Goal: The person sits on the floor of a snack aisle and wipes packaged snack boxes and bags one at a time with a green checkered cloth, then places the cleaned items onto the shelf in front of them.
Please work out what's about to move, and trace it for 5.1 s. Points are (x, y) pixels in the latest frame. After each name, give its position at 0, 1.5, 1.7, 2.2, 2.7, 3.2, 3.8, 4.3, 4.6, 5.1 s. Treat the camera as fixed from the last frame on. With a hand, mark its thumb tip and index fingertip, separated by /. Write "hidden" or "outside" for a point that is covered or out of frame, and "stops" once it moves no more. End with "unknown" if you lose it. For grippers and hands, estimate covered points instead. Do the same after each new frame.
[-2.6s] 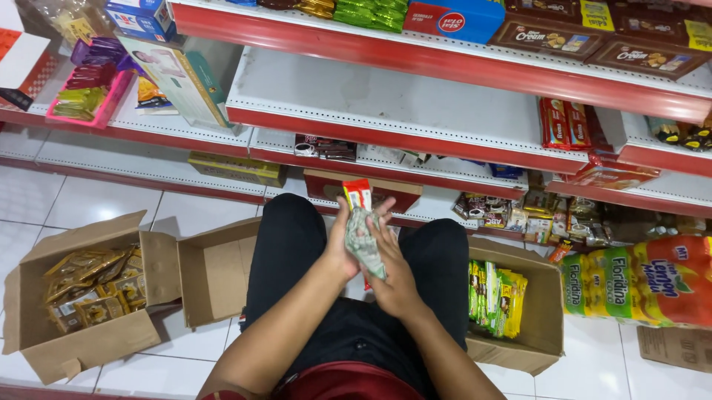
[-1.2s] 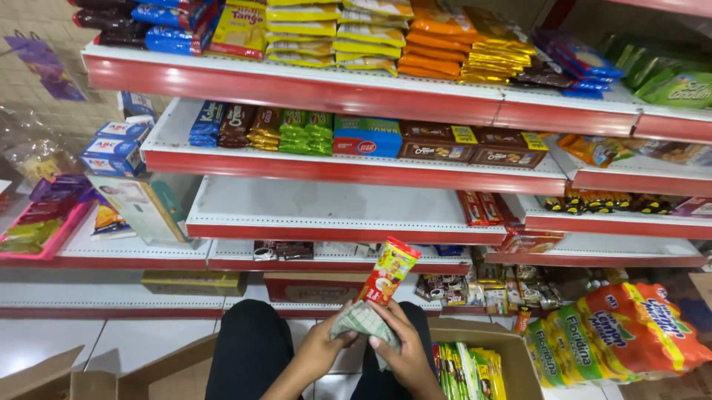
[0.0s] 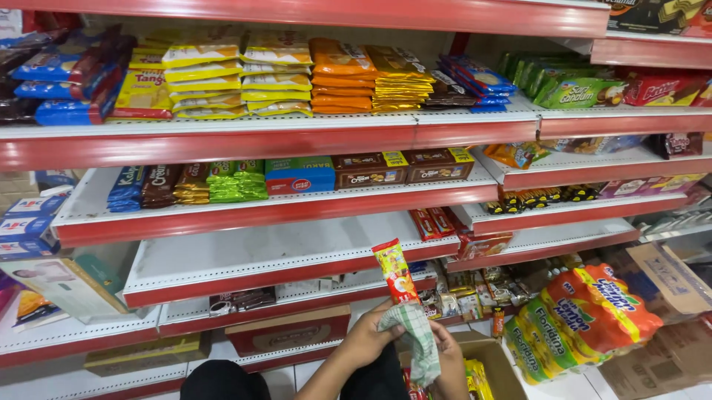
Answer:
green checkered cloth: (414, 337) (419, 357) stops
red and yellow Roma biscuit pack: (397, 276) (452, 234) stops
left hand: (405, 328)/(408, 306) (397, 360)/(410, 339) (398, 358)/(409, 340) (397, 359)/(406, 342) (398, 361)/(407, 344) (398, 361)/(407, 344) (396, 368)/(406, 348) stops
right hand: (418, 339)/(420, 321) (457, 240)/(454, 246) (455, 239)/(453, 246) (453, 240)/(453, 246) (453, 242)/(453, 247) (455, 242)/(454, 249) (453, 243)/(453, 248) (453, 241)/(452, 249) (455, 237)/(452, 246) (457, 245)/(452, 254)

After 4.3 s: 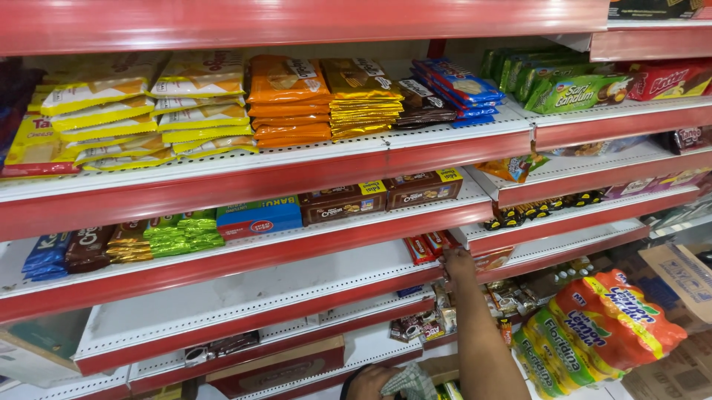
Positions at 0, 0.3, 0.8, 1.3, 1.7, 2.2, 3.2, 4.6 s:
green checkered cloth: (411, 382) (412, 381) (412, 387) outside outside (428, 361) (414, 342) outside
red and yellow Roma biscuit pack: (441, 242) (441, 239) (441, 244) (427, 226) stops
left hand: (393, 393)/(400, 368) (391, 389)/(400, 367) (390, 395)/(401, 372) outside/(424, 392) outside (420, 382)/(413, 360) (406, 359)/(398, 343) outside
right hand: (445, 244)/(444, 253) (446, 240)/(444, 251) (449, 250)/(444, 260) (422, 384)/(416, 385) outside/(420, 399) outside outside outside

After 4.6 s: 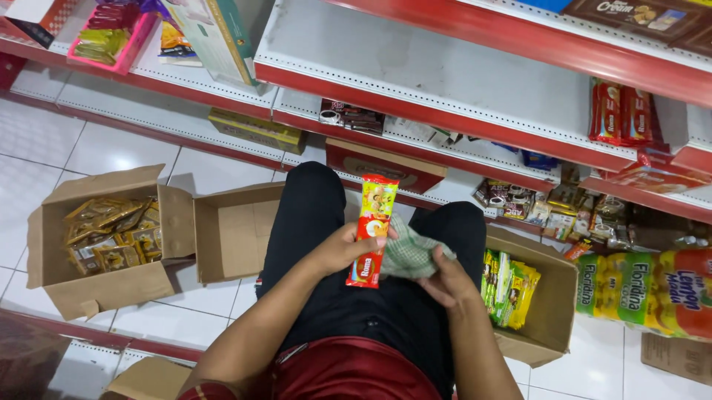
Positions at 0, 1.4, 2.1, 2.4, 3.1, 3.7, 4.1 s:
green checkered cloth: (411, 251) (433, 250) (383, 239) (372, 290) (409, 255) (466, 239) (510, 220)
red and yellow Roma biscuit pack: (372, 231) (362, 201) (372, 236) (349, 211) (428, 192) (491, 199) (588, 161)
left hand: (381, 239)/(393, 233) (364, 182)/(368, 167) (355, 173)/(371, 165) (343, 142)/(341, 135) (399, 266)/(402, 226) (461, 229)/(484, 221) (491, 210)/(511, 200)
right hand: (443, 245)/(416, 237) (433, 259)/(428, 246) (377, 263)/(376, 232) (378, 304)/(364, 273) (417, 268)/(414, 236) (493, 252)/(533, 223) (561, 205)/(562, 198)

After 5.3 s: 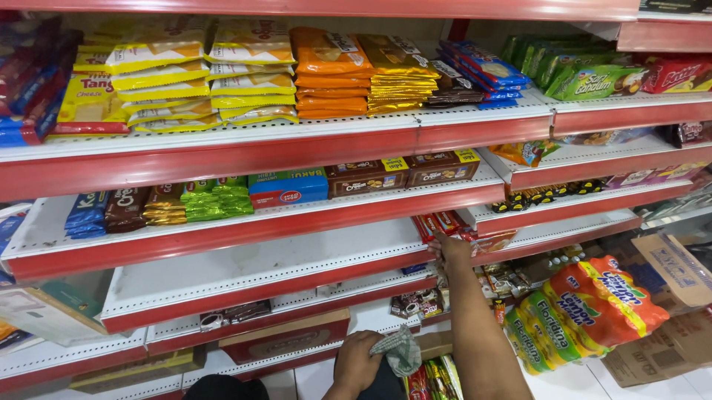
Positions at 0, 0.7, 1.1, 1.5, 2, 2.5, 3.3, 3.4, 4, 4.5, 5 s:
green checkered cloth: (398, 350) (410, 347) (399, 317) (405, 315) (411, 320) stops
left hand: (382, 351)/(383, 338) (394, 349)/(388, 329) (385, 327)/(381, 304) (386, 325)/(390, 303) (393, 324)/(396, 304) stops
right hand: (434, 231)/(433, 239) (424, 388)/(421, 399) (406, 399)/outside (388, 386)/(391, 384) (387, 368)/(389, 363) (383, 358)/(387, 348) (386, 351)/(400, 345) (385, 354)/(404, 349) (385, 356)/(403, 353) (389, 357)/(411, 353) (388, 364)/(402, 358)

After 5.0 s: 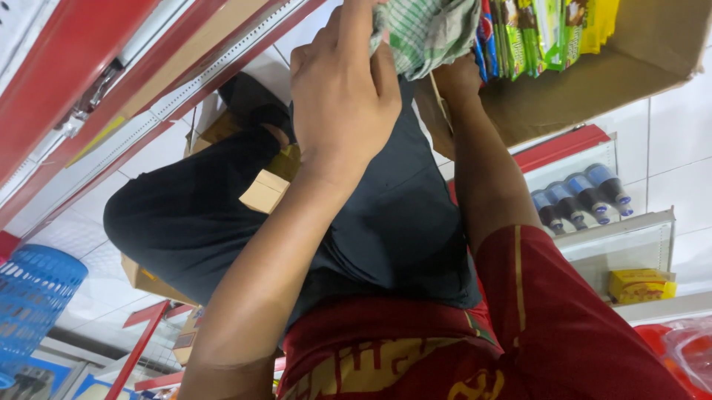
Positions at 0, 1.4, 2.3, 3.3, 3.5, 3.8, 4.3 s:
green checkered cloth: (427, 33) (431, 28) (419, 18) (395, 4) (365, 17) (258, 100) (286, 208)
red and yellow Roma biscuit pack: hidden hidden hidden (452, 34) (487, 37) (466, 149) (256, 204)
left hand: (383, 45)/outside (382, 38)/outside (372, 33)/outside (388, 17)/outside (345, 31)/(321, 8) (243, 158)/(241, 126) (264, 223)/(252, 188)
right hand: (431, 56)/(457, 37) (444, 58)/(456, 32) (420, 42)/(428, 17) (454, 56)/(458, 45) (474, 58)/(489, 37) (476, 135)/(528, 53) (264, 175)/(266, 139)

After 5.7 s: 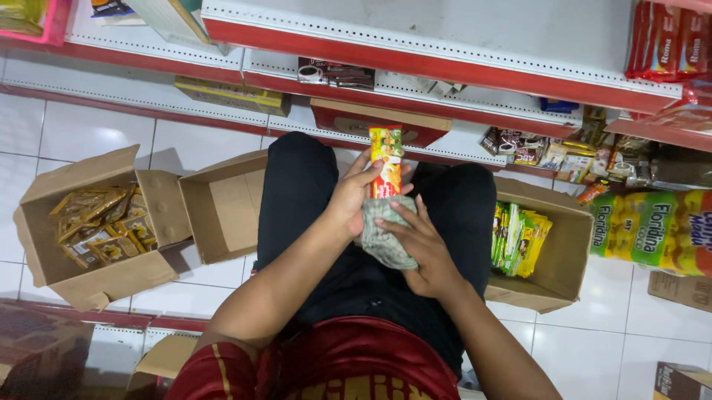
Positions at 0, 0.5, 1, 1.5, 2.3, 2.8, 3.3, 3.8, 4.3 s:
green checkered cloth: (389, 231) (450, 170) (375, 253) (409, 228) (469, 195) (492, 220) (496, 216) stops
red and yellow Roma biscuit pack: (385, 172) (394, 198) (335, 141) (400, 160) (587, 121) (650, 62) (652, 63) (656, 65) (647, 66)
left hand: (376, 159)/(387, 145) (382, 166)/(406, 158) (320, 128)/(329, 110) (405, 204)/(396, 157) (457, 201)/(475, 181) (463, 210)/(492, 198) stops
right hand: (401, 251)/(384, 230) (442, 185)/(449, 157) (388, 265)/(374, 236) (417, 238)/(409, 216) (563, 171)/(590, 150) (644, 91)/(639, 89) (649, 79)/(641, 85) (665, 76)/(656, 88) (652, 78)/(643, 87)

